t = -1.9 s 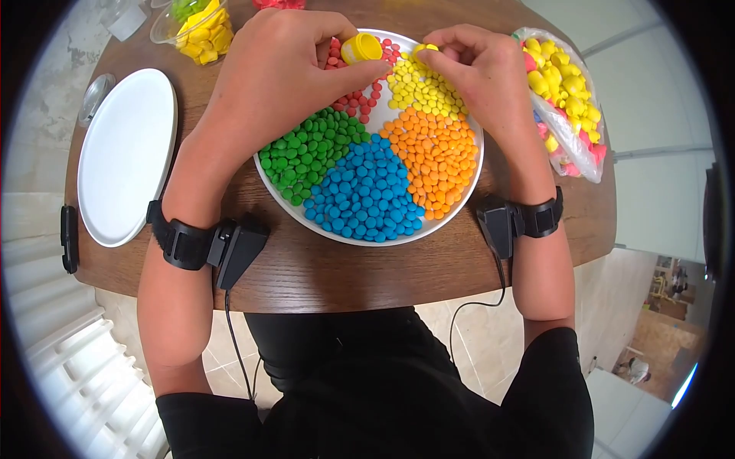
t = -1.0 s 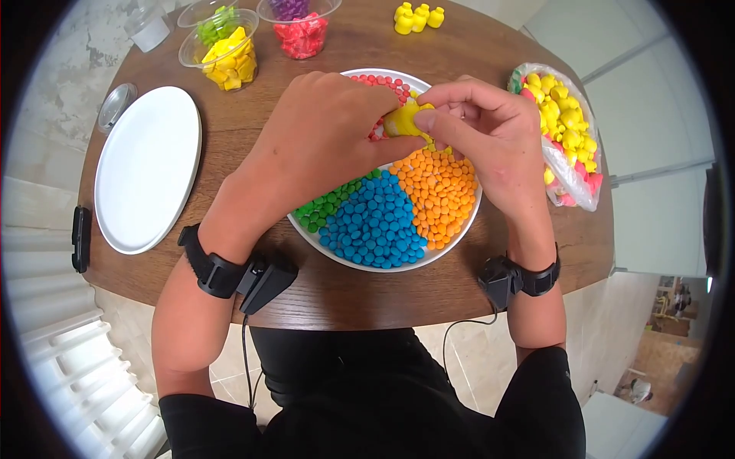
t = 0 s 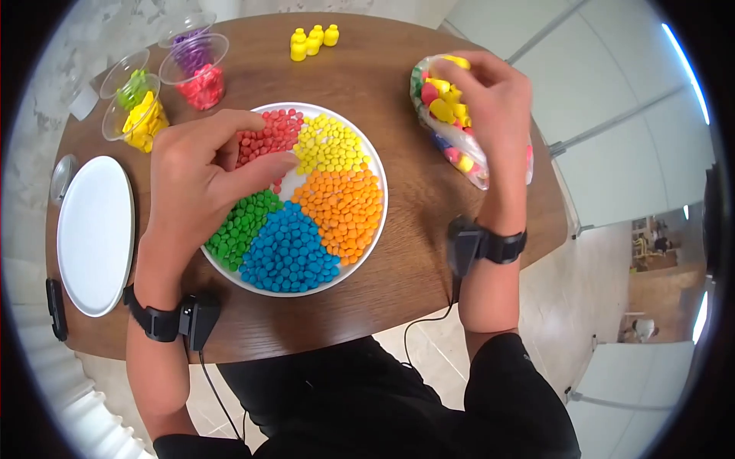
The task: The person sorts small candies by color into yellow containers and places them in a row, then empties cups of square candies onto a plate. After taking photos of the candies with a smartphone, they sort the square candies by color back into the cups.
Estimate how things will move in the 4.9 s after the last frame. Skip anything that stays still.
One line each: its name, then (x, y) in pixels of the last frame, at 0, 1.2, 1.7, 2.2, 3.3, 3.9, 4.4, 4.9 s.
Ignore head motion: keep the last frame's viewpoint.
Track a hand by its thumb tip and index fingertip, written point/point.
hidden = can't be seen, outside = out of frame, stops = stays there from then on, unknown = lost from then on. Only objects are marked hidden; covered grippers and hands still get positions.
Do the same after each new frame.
small yellow container: (331, 37) (327, 38) (298, 108) (281, 166) (307, 156) (306, 142) stops
small yellow lid: (333, 29) (329, 30) (314, 97) (286, 158) (311, 135) (311, 130) (318, 135) (331, 122)
left hand: (285, 163)/(257, 133) (218, 99)/(181, 49) (290, 158)/(268, 114) (310, 176)/(290, 157) (325, 172)/(323, 132) (313, 159)/(309, 146) (314, 156)/(291, 156) (307, 163)/(278, 151)
right hand: (438, 68)/(446, 67) (337, 38)/(332, 27) (338, 95)/(338, 85) (310, 155)/(308, 137) (321, 111)/(304, 123) (312, 114)/(302, 118) (313, 120)/(313, 126) (323, 121)/(332, 121)

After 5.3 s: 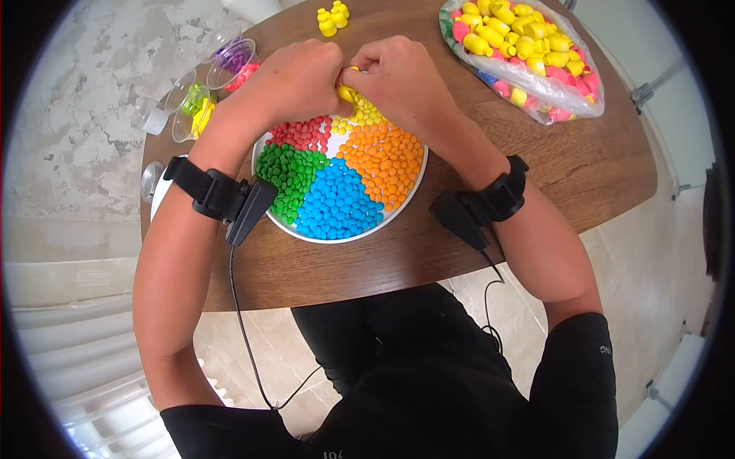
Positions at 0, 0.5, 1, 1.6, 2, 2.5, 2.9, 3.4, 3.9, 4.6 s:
small yellow container: (346, 95) (351, 86) (351, 82) (308, 89) (299, 97) (300, 96) (303, 96) (309, 104) (306, 107) hidden
small yellow lid: (353, 70) (365, 62) (370, 61) (348, 86) (354, 87) (351, 84) (359, 82) (312, 94) (318, 88) hidden
left hand: (341, 111)/(318, 94) (344, 100)/(327, 83) (345, 91)/(325, 76) (315, 104)/(306, 101) (304, 112)/(299, 97) (305, 112)/(298, 95) (305, 113)/(298, 92) (322, 121)/(316, 86) (319, 121)/(312, 97) (273, 106)/(265, 80)
right hand: (349, 77)/(365, 77) (360, 73)/(375, 68) (362, 67)/(381, 64) (344, 74)/(359, 72) (350, 77)/(358, 77) (345, 78)/(357, 81) (352, 73)/(365, 77) (308, 80)/(312, 81) (299, 94)/(309, 93) (520, 6)/(527, 16)

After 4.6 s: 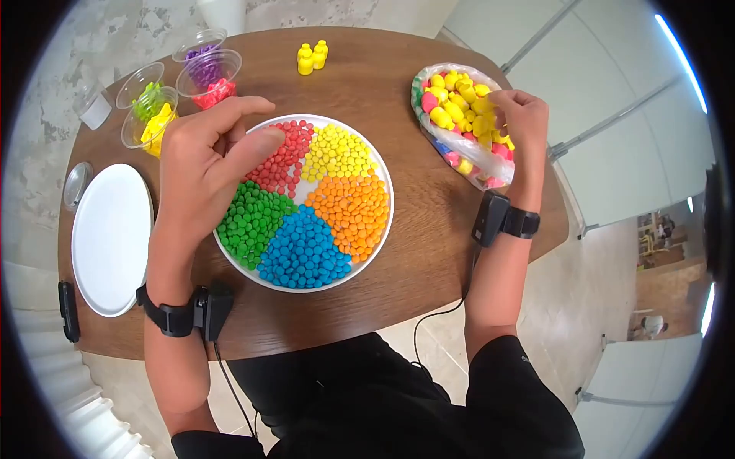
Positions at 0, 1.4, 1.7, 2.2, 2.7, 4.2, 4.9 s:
small yellow container: (318, 61) (299, 57) (278, 83) (292, 163) (311, 153) (211, 228) (216, 221)
small yellow lid: hidden hidden (319, 67) (328, 147) (323, 138) (263, 203) (281, 187)
left hand: (274, 139)/(268, 105) (252, 119)/(225, 140) (278, 137)/(265, 106) (320, 176)/(315, 146) (328, 172)/(323, 162) (214, 245)/(211, 221) (213, 239)/(204, 211)
right hand: (491, 91)/(492, 100) (304, 64)/(311, 61) (316, 64)/(320, 65) (320, 150)/(323, 140) (320, 127)/(312, 124) (265, 212)/(262, 196) (285, 198)/(286, 181)

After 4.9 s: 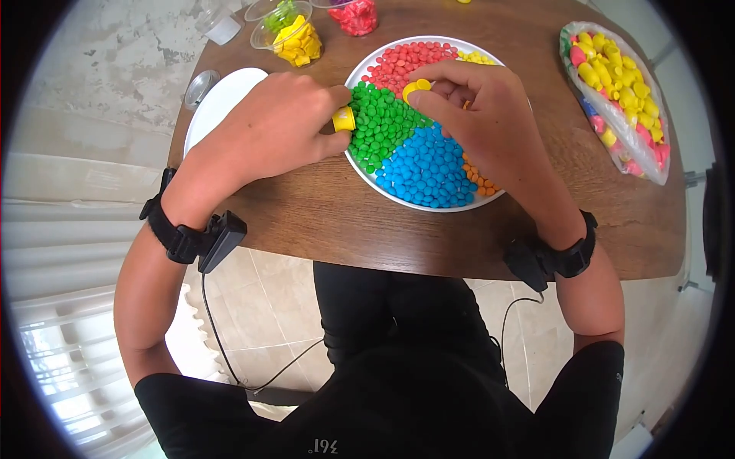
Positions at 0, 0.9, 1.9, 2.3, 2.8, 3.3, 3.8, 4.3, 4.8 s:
small yellow container: (342, 118) (349, 112) (402, 105) (350, 64) (361, 82) (369, 76) (387, 77) (446, 47) (447, 50)
small yellow lid: (416, 91) (420, 88) (438, 67) (440, 66) (441, 64) (441, 64) (445, 62) (462, 35) (467, 40)
left hand: (335, 133)/(331, 106) (340, 124)/(336, 101) (406, 124)/(408, 123) (360, 79)/(366, 81) (365, 93)/(370, 96) (382, 90)/(383, 92) (393, 91)/(394, 93) (456, 73)/(458, 54) (454, 75)/(455, 43)
right hand: (418, 100)/(422, 89) (423, 98)/(428, 87) (446, 75)/(448, 69) (450, 73)/(449, 68) (449, 71)/(450, 65) (448, 71)/(446, 67) (449, 67)/(445, 62) (472, 33)/(459, 33) (463, 43)/(449, 31)

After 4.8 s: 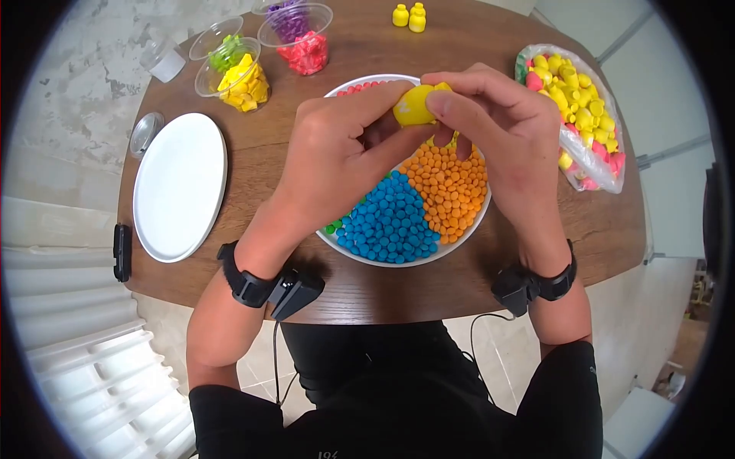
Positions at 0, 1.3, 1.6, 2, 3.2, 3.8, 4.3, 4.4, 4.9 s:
small yellow container: (417, 23) (417, 23) (417, 23) (427, 36) (425, 123) (394, 108) (424, 101) (428, 101) (422, 94)
small yellow lid: (418, 16) (418, 16) (418, 16) (433, 30) (437, 102) (472, 74) (492, 67) stops
left hand: (418, 132)/(421, 96) (341, 70)/(320, 89) (337, 79)/(304, 104) (353, 91)/(325, 104) (438, 148)/(440, 101) (403, 125)/(401, 106) (425, 115)/(414, 101) (427, 112)/(417, 96) (421, 103)/(426, 95)
right hand: (434, 102)/(417, 85) (594, 72)/(595, 71) (421, 14)/(424, 3) (435, 30)/(440, 30) (442, 82)/(423, 88) (474, 57)/(474, 68) (502, 51)/(499, 65) (506, 51)/(504, 70) (503, 53)/(497, 69)

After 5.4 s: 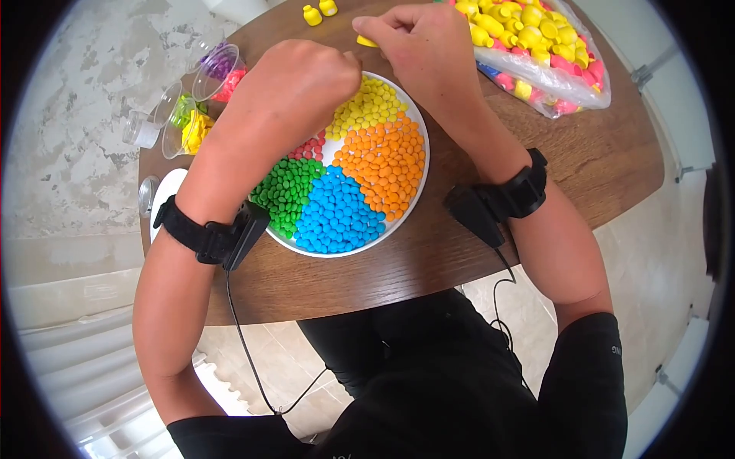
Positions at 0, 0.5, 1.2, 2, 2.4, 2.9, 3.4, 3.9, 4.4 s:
small yellow container: (317, 83) (303, 80) (244, 104) (251, 105) (254, 106) (285, 124) (277, 128) hidden hidden
small yellow lid: (367, 40) (335, 59) (340, 83) (332, 77) (335, 86) (284, 117) (284, 103) hidden hidden
left hand: (323, 82)/(336, 66) (311, 95)/(311, 70) (256, 111)/(248, 94) (263, 113)/(251, 92) (266, 115)/(254, 96) (302, 137)/(297, 101) (299, 141)/(287, 101) (270, 120)/(259, 143) (273, 116)/(281, 167)
right hand: (359, 26)/(377, 34) (331, 43)/(344, 51) (325, 71)/(337, 76) (316, 64)/(329, 72) (318, 70)/(333, 78) (281, 115)/(280, 102) (264, 129)/(263, 108) outside outside

